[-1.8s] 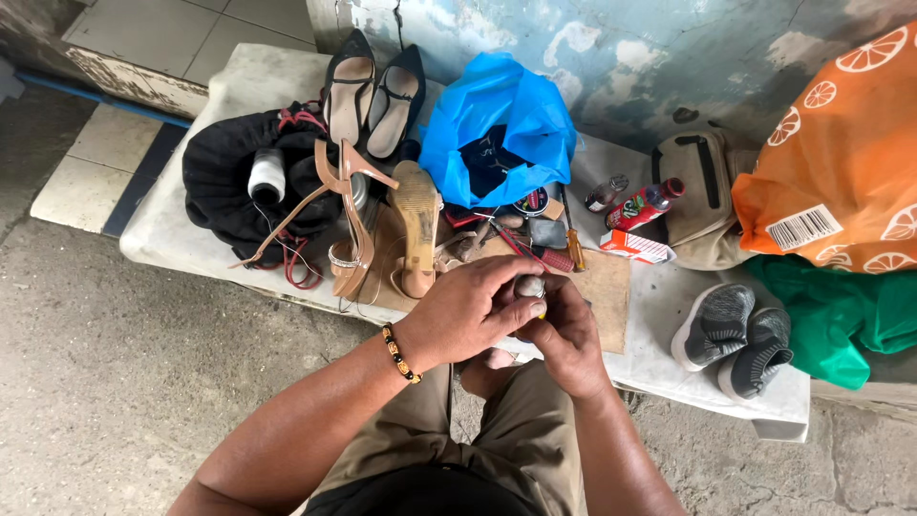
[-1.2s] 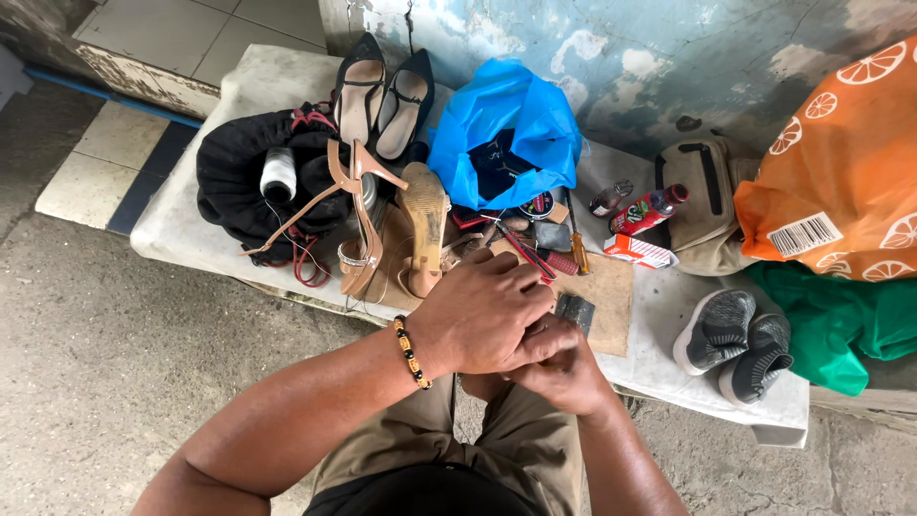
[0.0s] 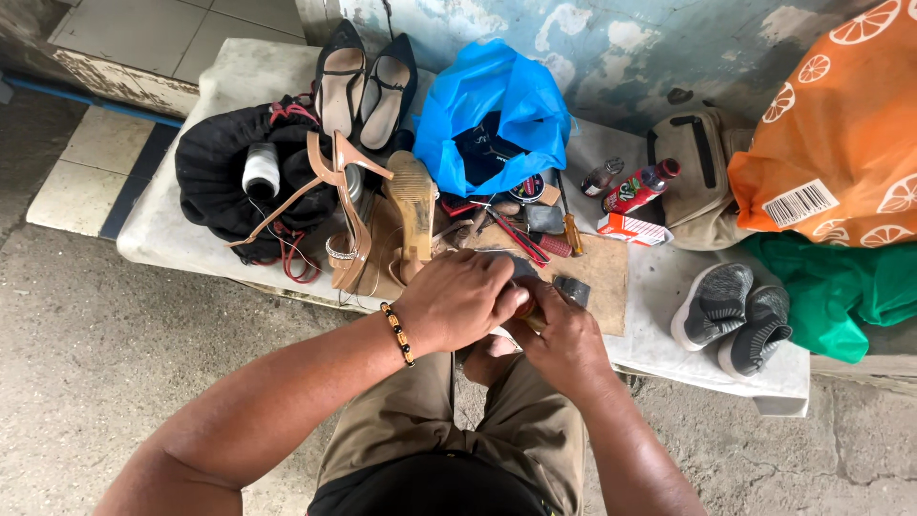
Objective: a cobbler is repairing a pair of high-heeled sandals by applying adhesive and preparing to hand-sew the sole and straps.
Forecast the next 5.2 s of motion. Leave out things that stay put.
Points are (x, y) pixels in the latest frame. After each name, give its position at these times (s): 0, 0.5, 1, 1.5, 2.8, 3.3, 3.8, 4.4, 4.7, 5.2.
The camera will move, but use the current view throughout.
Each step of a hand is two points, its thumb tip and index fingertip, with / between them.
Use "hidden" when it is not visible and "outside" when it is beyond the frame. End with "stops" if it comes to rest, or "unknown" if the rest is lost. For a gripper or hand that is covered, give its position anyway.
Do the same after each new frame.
small glass adhesive bottle with yellow label: (524, 305) (537, 299) (565, 288) (557, 292) (562, 285) (561, 283) (558, 285) (556, 294) (603, 267) (541, 267)
left hand: (518, 294)/(497, 283) (520, 264)/(505, 309) (515, 312)/(510, 286) (534, 313)/(533, 282) (535, 305)/(534, 277) (535, 305)/(534, 277) (527, 301)/(532, 273) (521, 301)/(525, 281) (507, 297)/(512, 275) (490, 303)/(493, 271)
right hand: (504, 320)/(519, 283) (535, 306)/(538, 273) (541, 302)/(559, 266) (580, 298)/(566, 263) (594, 283)/(567, 256) (594, 283)/(567, 253) (584, 293)/(563, 252) (530, 308)/(547, 266) (581, 284)/(605, 247) (527, 280)/(545, 256)

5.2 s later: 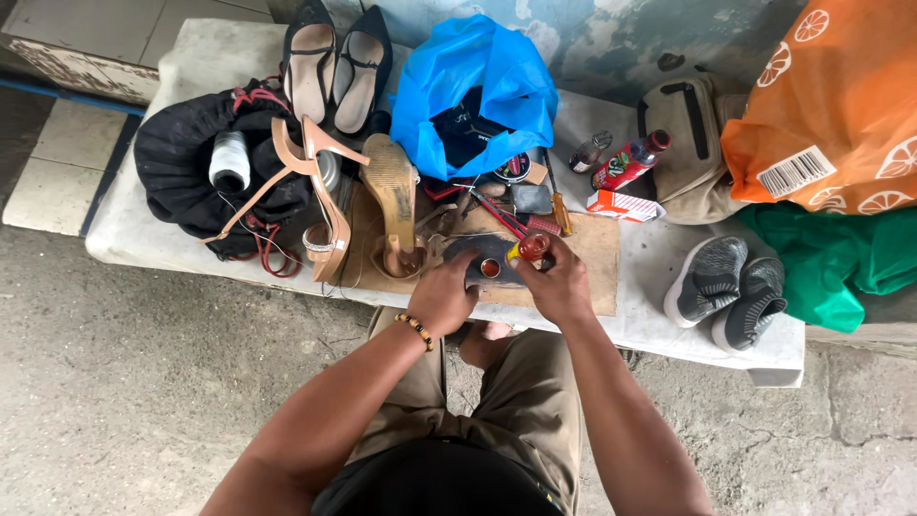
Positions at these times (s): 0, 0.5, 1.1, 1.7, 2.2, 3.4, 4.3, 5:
beige high-heeled sandal with rhinestone strap: (328, 205) (328, 205) (325, 201) (362, 342) (459, 373) (411, 354) (411, 331) (412, 334)
left hand: (477, 288)/(479, 255) (435, 296)/(437, 267) (346, 259)/(325, 242) (448, 385)/(432, 378) (466, 394)/(473, 369) (443, 408)/(457, 389) (427, 339)/(409, 338) (424, 356)/(410, 338)
right hand: (513, 263)/(532, 237) (513, 271)/(541, 237) (497, 325)/(501, 310) (431, 432)/(422, 320) (497, 415)/(489, 356) (459, 359)/(454, 335) (423, 382)/(432, 347) (449, 355)/(448, 330)

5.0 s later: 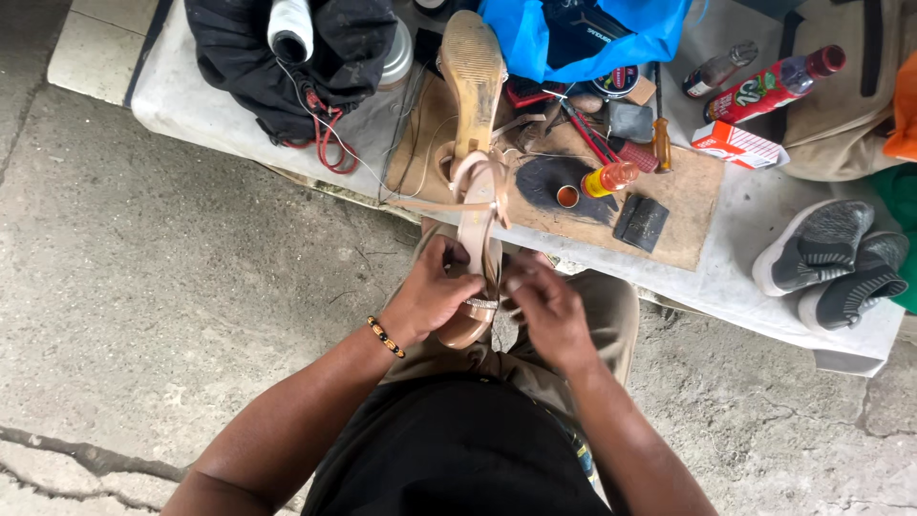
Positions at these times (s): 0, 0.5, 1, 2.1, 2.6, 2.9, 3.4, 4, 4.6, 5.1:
right hand: (512, 282)/(511, 255) (557, 217)/(569, 193) (555, 214)/(572, 202) (521, 316)/(508, 274) (515, 319)/(499, 280) (515, 327)/(494, 292) (519, 335)/(499, 298) (519, 331)/(502, 304) (508, 324)/(491, 293) (522, 314)/(495, 275)

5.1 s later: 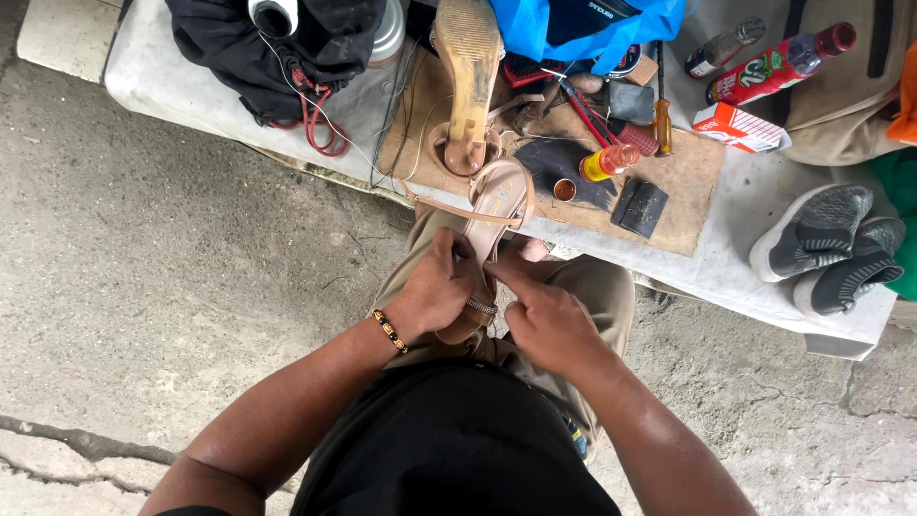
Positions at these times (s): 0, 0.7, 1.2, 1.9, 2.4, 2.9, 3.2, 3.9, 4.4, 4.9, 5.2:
beige high-heeled sandal with rhinestone strap: (481, 245) (482, 244) (484, 246) (484, 266) (487, 284) (471, 280) (457, 313) (455, 300) (447, 292) stops
left hand: (467, 278)/(470, 253) (471, 272)/(468, 249) (467, 275)/(468, 251) (454, 309)/(480, 272) (457, 304)/(488, 275) (409, 167)/(415, 150) (528, 248)/(560, 220) (504, 232)/(498, 224) (487, 239)/(488, 209) (479, 248)/(479, 205) (477, 246)/(476, 205)
right hand: (517, 302)/(491, 262) (520, 303)/(490, 259) (500, 321)/(489, 292) (590, 282)/(610, 230) (547, 275)/(575, 186) (508, 275)/(552, 185) (513, 275)/(553, 194) (519, 255)/(529, 190) (529, 238)/(548, 187) (548, 205)/(559, 187) (553, 199)/(568, 181)

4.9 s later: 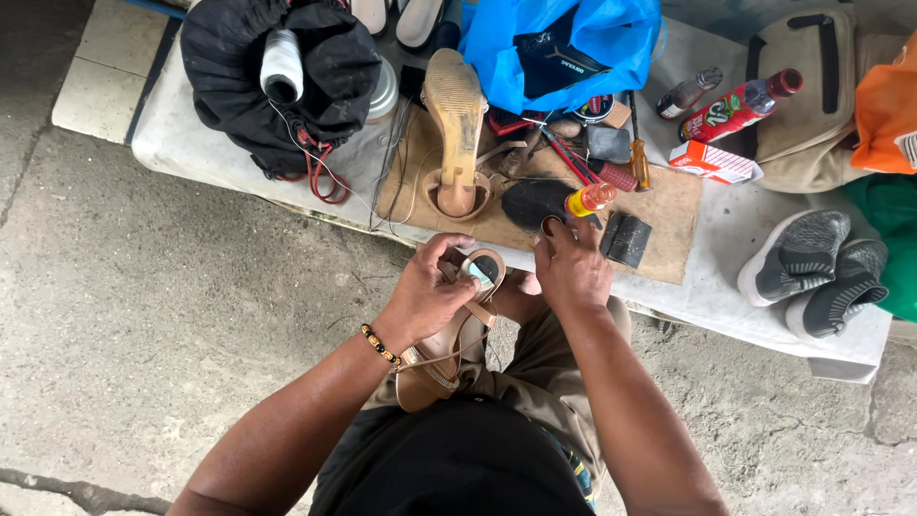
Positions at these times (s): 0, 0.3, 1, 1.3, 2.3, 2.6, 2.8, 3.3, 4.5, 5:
right hand: (539, 240)/(548, 223) (543, 235)/(556, 217) (592, 268)/(595, 223) (570, 282)/(572, 235) (524, 320)/(498, 274) (515, 312)/(484, 258) (525, 306)/(503, 263) (521, 313)/(495, 257) (514, 324)/(500, 278) (516, 329)/(502, 284)

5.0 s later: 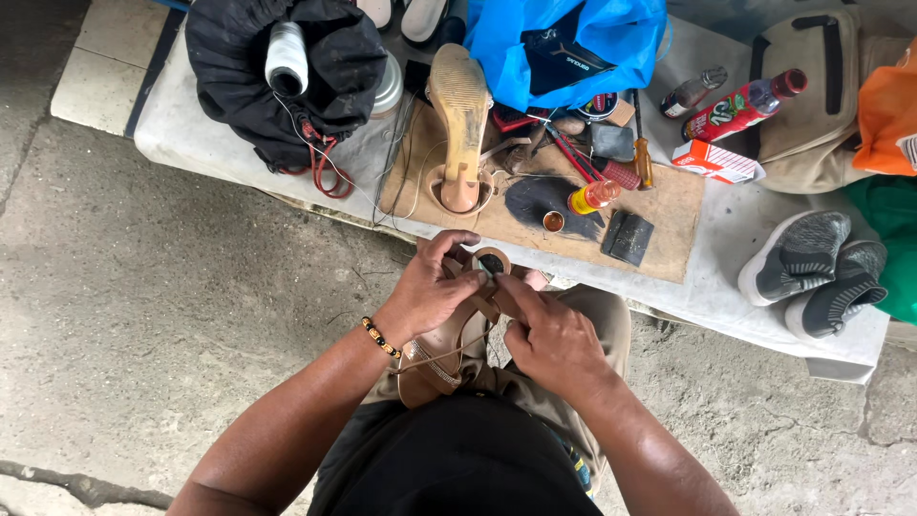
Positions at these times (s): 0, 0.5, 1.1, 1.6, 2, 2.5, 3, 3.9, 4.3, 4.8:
beige high-heeled sandal with rhinestone strap: (449, 328) (449, 326) (453, 325) (451, 326) (448, 328) (446, 327) (454, 328) (470, 315) (443, 260) (582, 184)
left hand: (481, 273)/(477, 238) (482, 277)/(486, 245) (484, 280)/(482, 239) (476, 276)/(475, 238) (473, 278)/(473, 239) (467, 276)/(466, 233) (481, 287)/(481, 237) (482, 351)/(461, 278) (459, 283)/(442, 220) (606, 208)/(596, 156)
right hand: (517, 326)/(504, 280) (514, 325)/(499, 275) (513, 319)/(490, 265) (511, 333)/(498, 276) (544, 327)/(539, 269) (519, 312)/(533, 255) (486, 302)/(504, 238) (495, 306)/(514, 246) (555, 312)/(561, 272) (569, 322)/(574, 294)

